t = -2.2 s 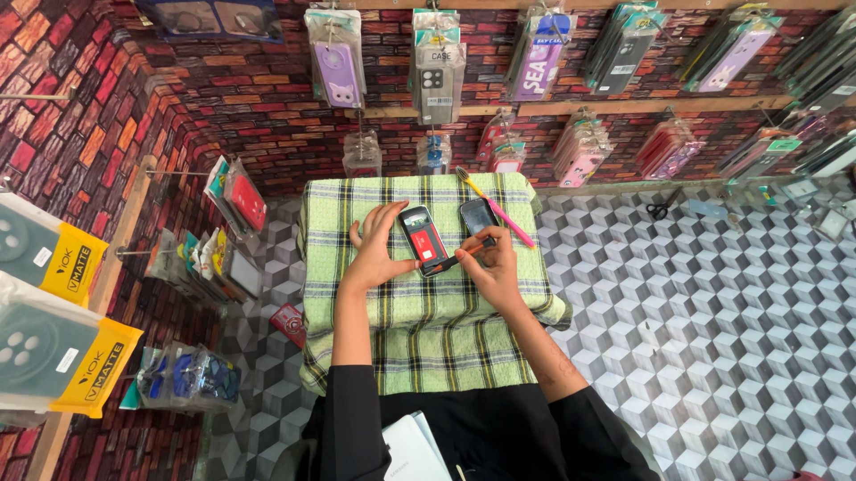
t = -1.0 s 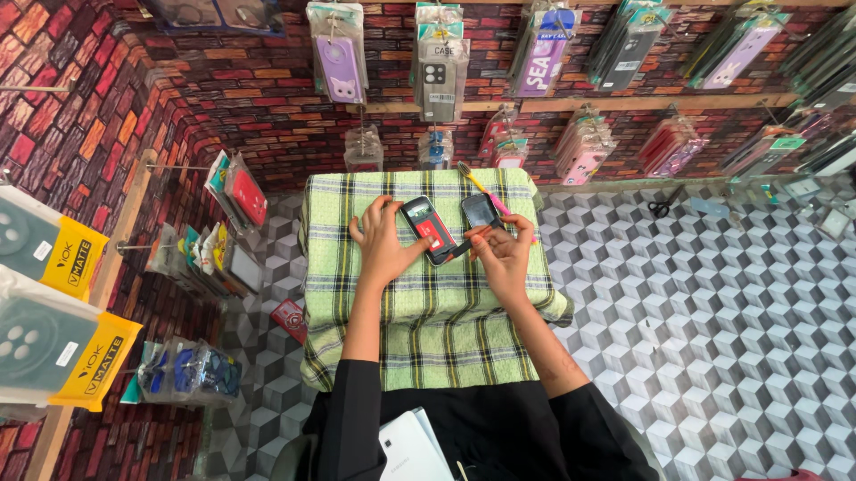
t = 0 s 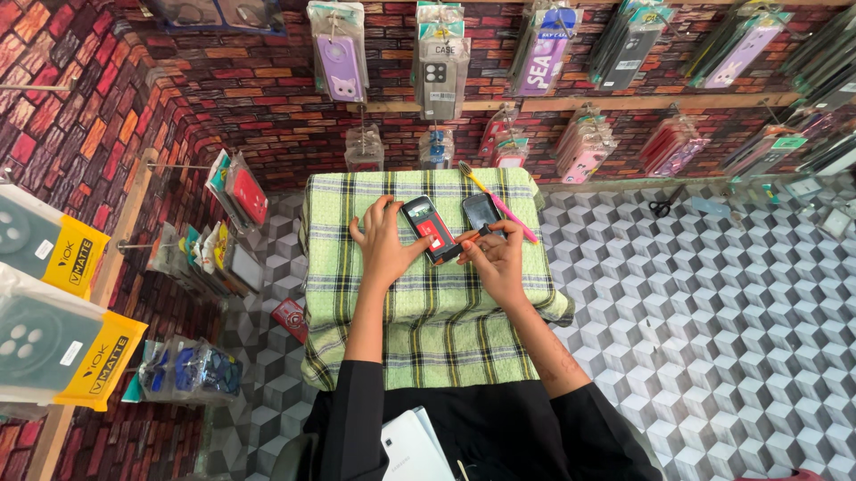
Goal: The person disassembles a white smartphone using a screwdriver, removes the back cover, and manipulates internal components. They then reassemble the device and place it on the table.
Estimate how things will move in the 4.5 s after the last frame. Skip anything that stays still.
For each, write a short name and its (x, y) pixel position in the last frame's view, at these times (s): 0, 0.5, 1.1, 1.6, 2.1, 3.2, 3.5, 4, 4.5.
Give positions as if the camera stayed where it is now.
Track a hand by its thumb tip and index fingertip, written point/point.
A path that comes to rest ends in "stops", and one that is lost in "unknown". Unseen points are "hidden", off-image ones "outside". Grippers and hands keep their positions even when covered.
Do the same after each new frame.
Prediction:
small black screwdriver: (468, 244) (474, 245) (469, 245) (468, 246) (468, 247) (469, 252) (466, 264) stops
left hand: (434, 242)/(400, 205) (434, 240)/(400, 205) (434, 241)/(399, 206) (433, 261)/(410, 201) (431, 271)/(415, 203) (439, 261)/(417, 209) (438, 260)/(416, 206) (436, 258)/(418, 215) (434, 256)/(416, 214)
right hand: (469, 244)/(490, 229) (485, 240)/(508, 232) (477, 243)/(499, 233) (477, 245)/(498, 233) (476, 244)/(498, 232) (470, 256)/(494, 246) (462, 263)/(476, 253) (457, 266)/(474, 261) (454, 265)/(470, 262)

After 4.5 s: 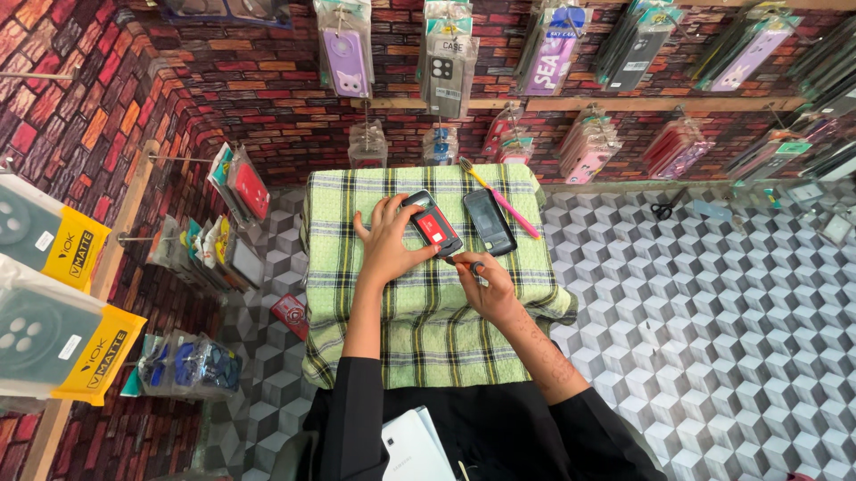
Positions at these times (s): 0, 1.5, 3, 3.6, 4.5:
small black screwdriver: (468, 270) (452, 245) (446, 259) (448, 256) (433, 245)
left hand: (438, 256)/(421, 213) (440, 244)/(428, 215) (438, 248)/(426, 218) (379, 209)/(379, 186) (385, 214)/(385, 193)
right hand: (459, 265)/(476, 262) (437, 254)/(455, 231) (438, 263)/(446, 249) (439, 261)/(450, 246) (437, 254)/(447, 241)

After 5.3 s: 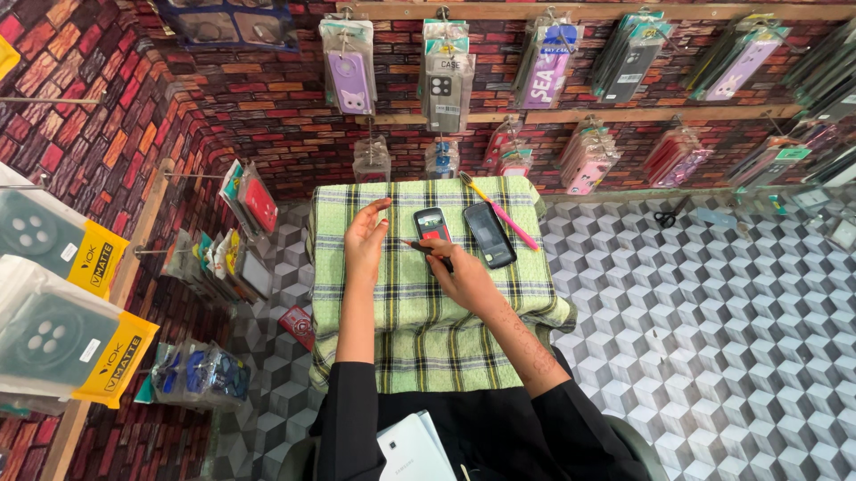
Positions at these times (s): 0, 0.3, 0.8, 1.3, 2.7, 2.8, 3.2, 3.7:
small black screwdriver: (428, 250) (429, 246) (471, 227) stops
left hand: (387, 222)/(387, 204) (387, 224)/(391, 204) (438, 239)/(405, 210) (442, 260)/(413, 211) stops
right hand: (430, 260)/(440, 252) (437, 255)/(447, 245) (472, 234)/(484, 228) (480, 234)/(495, 227) stops

